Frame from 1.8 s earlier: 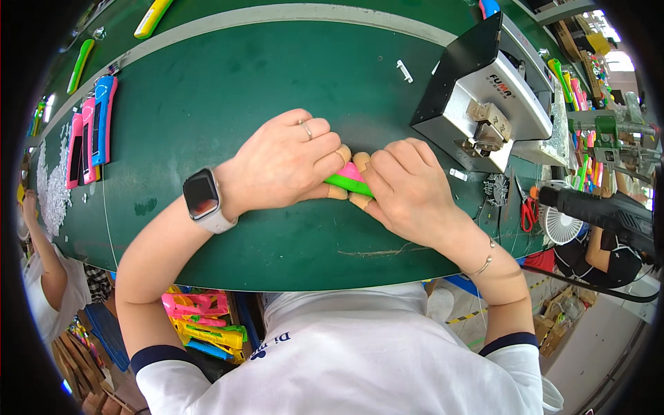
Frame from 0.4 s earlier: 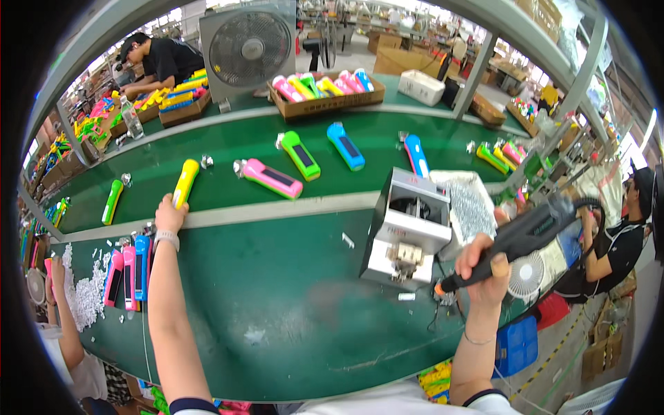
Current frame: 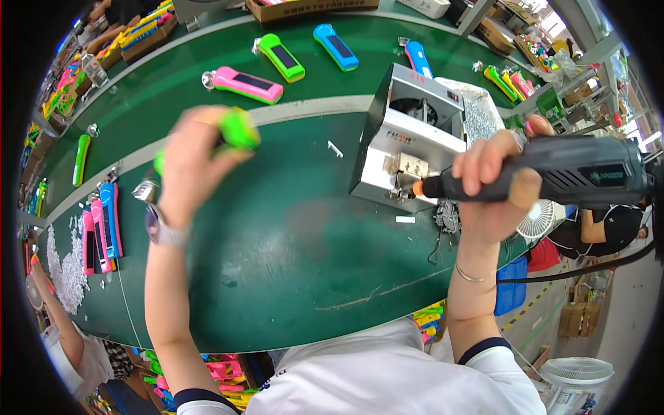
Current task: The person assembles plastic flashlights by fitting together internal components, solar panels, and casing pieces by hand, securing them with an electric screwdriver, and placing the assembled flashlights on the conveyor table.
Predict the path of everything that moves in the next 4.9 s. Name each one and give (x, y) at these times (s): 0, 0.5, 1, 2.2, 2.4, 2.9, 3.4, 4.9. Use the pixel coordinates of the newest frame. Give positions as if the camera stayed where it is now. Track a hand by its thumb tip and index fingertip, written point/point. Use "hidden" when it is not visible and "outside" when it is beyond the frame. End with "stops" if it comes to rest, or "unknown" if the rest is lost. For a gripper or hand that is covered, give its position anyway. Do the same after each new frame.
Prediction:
black electric screwdriver: (545, 173) (482, 184) (441, 183) (428, 194) (443, 208) (476, 206) (482, 204) (493, 123)
green and yellow flashlight: (207, 140) (299, 232) (294, 233) (297, 218) (294, 233) (288, 245) (287, 213) (250, 110)
blue and pink flashlight: (111, 220) (111, 220) (111, 220) (111, 220) (111, 220) (111, 220) (111, 220) (289, 206)
left hand: (239, 159)/(232, 124) (334, 252)/(339, 219) (336, 253)/(341, 220) (320, 231)/(319, 201) (313, 246)/(316, 210) (287, 249)/(283, 218) (292, 228)/(286, 197) (362, 246)/(365, 207)
right hand: (531, 175)/(523, 108) (479, 180)/(460, 115) (371, 211)/(379, 161) (371, 217)/(378, 159) (464, 240)/(434, 153) (510, 234)/(474, 144) (500, 224)/(473, 151) (519, 139)/(464, 87)

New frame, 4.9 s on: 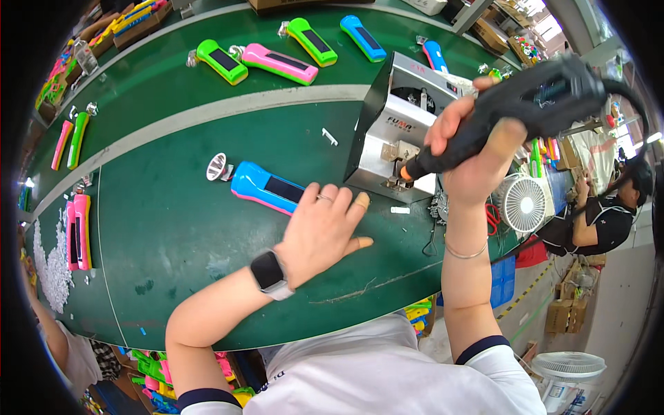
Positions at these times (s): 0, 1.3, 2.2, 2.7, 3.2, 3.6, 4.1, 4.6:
black electric screwdriver: (508, 114) (517, 168) (448, 175) (517, 188) (567, 173) (567, 173) (567, 173) (531, 190)
blue and pink flashlight: (285, 194) (298, 207) (297, 207) (304, 240) (297, 205) (306, 198) (228, 68) (228, 68)
left hand: (360, 238)/(364, 197) (311, 227)/(313, 189) (308, 224)/(308, 189) (293, 259)/(290, 229) (280, 227)/(277, 192) (287, 214)/(286, 183) (212, 138)/(206, 99) (94, 257)/(77, 251)
right hand: (532, 131)/(475, 80) (564, 211)/(515, 106) (445, 237)/(396, 131) (558, 241)/(525, 149) (357, 253)/(358, 222) (314, 215)/(308, 188) (564, 214)/(578, 200) (554, 212)/(532, 132)

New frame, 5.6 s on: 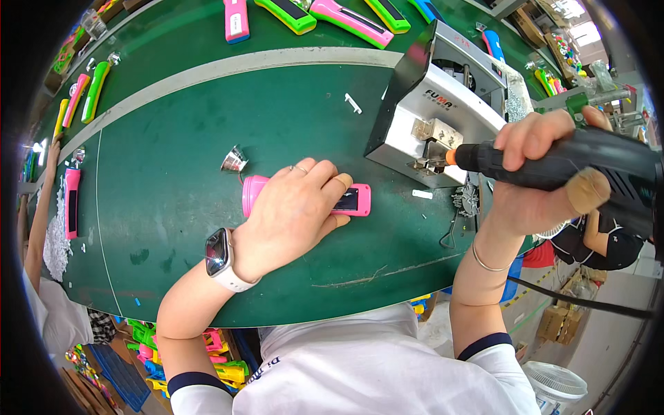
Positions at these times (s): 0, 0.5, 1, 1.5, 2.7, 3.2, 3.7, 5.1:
black electric screwdriver: (565, 166) (523, 183) (495, 170) (551, 134) (560, 158) (512, 192) (490, 189) (522, 254)
pink and yellow flashlight: (306, 198) (305, 199) (307, 198) (311, 181) (319, 189) (308, 181) (331, 183) (309, 186)
left hand: (340, 219)/(350, 181) (346, 217)/(351, 185) (342, 221)/(353, 183) (324, 202)/(328, 159) (376, 138)/(388, 93) (321, 206)/(311, 171) (344, 202)/(329, 167) (358, 237)/(368, 221)
right hand: (612, 188)/(576, 91) (573, 227)/(531, 103) (483, 221)/(438, 106) (599, 153)/(555, 77) (604, 180)/(563, 99) (530, 245)/(516, 125) (497, 218)/(481, 133) (558, 330)/(563, 198)

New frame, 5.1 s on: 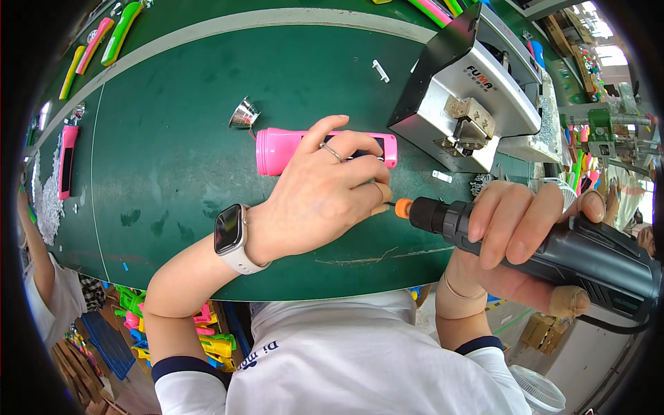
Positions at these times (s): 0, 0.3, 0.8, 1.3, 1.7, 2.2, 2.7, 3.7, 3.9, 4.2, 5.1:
black electric screwdriver: (550, 249) (550, 253) (550, 224) (545, 217) (535, 196) (549, 221) (555, 206) (558, 216) (590, 213) (571, 108) (526, 163)
pink and yellow flashlight: (325, 151) (325, 151) (325, 151) (325, 149) (327, 148) (320, 192) (321, 147) outside outside outside hidden
yellow and green flashlight: (121, 32) (121, 32) (121, 32) (121, 32) (121, 32) (121, 32) (121, 32) (121, 26) (169, 36) (306, 167) (309, 165)
left hand: (371, 212)/(384, 196) (370, 205)/(378, 194) (348, 175)/(357, 121) (335, 171)/(335, 127) (335, 172)/(336, 128) (316, 207)/(325, 157) (310, 173)/(318, 121) (135, 36)/(113, 37) (211, 54)/(205, 16) (350, 197)/(366, 149) (349, 193)/(365, 154)
right hand: (574, 333)/(599, 198) (574, 345)/(609, 208) (569, 308)/(595, 155) (568, 298)/(590, 154) (549, 266)/(542, 123) (586, 298)/(599, 153) (582, 256)/(569, 143) (588, 289)/(581, 145) (609, 312)/(639, 158) (635, 157)/(567, 52) (556, 243)/(479, 87)

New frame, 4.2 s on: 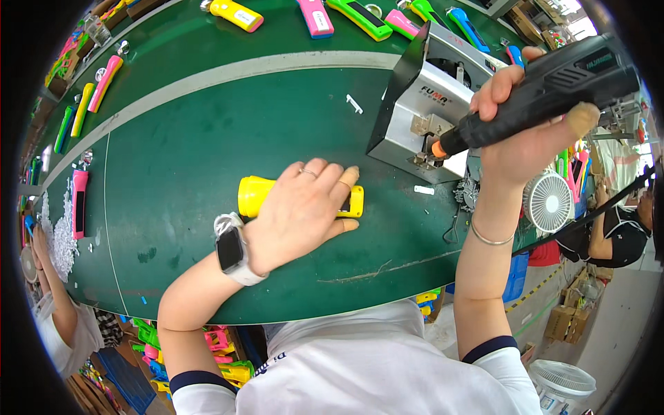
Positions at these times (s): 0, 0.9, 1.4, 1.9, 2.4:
black electric screwdriver: (534, 99) (490, 162) (546, 124) (502, 176) (544, 176)
yellow and green flashlight: (301, 198) (294, 196) (307, 179) (304, 180) (298, 218)
left hand: (344, 221)/(352, 176) (342, 217)/(352, 181) (326, 197)/(327, 157) (328, 196)/(327, 158) (294, 240)/(292, 199)
right hand: (600, 124)/(517, 45) (524, 228)/(427, 106) (610, 184)/(543, 70) (540, 243)/(462, 106) (471, 214)/(467, 193)

